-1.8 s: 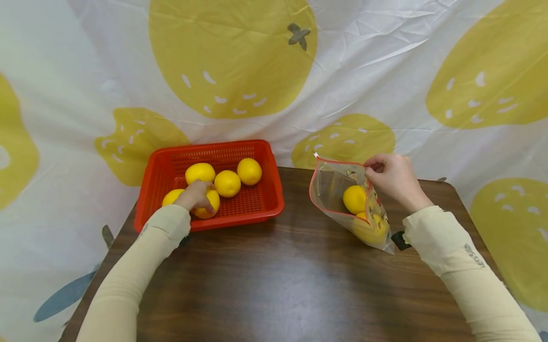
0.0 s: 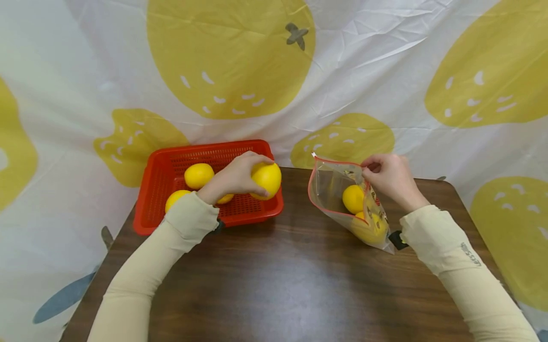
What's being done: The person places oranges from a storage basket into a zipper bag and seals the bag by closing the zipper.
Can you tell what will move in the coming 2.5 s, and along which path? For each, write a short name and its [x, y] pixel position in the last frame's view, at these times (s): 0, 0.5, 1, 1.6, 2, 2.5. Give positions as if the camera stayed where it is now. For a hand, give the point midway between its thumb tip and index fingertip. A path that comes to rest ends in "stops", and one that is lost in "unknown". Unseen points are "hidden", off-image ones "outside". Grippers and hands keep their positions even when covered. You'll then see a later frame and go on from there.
orange: hidden [300, 177] [313, 184] [311, 195] [335, 215] [335, 215]

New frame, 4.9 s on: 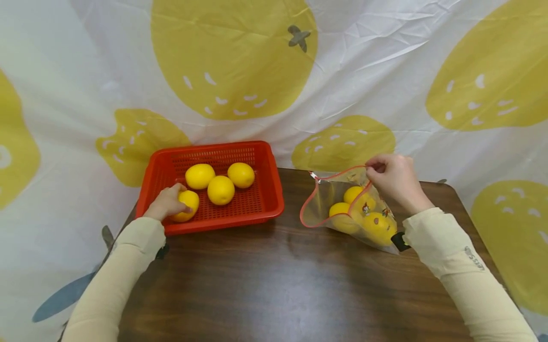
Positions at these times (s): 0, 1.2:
orange: [185, 205] [230, 187]
left hand: [197, 197] [236, 182]

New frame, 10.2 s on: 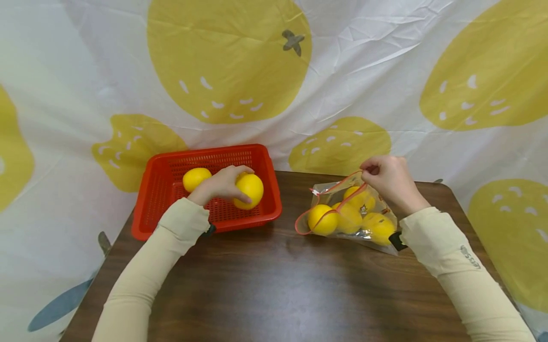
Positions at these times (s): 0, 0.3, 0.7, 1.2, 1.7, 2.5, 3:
orange: hidden [266, 192] [288, 194] [316, 196] [327, 195] [341, 196] [339, 193]

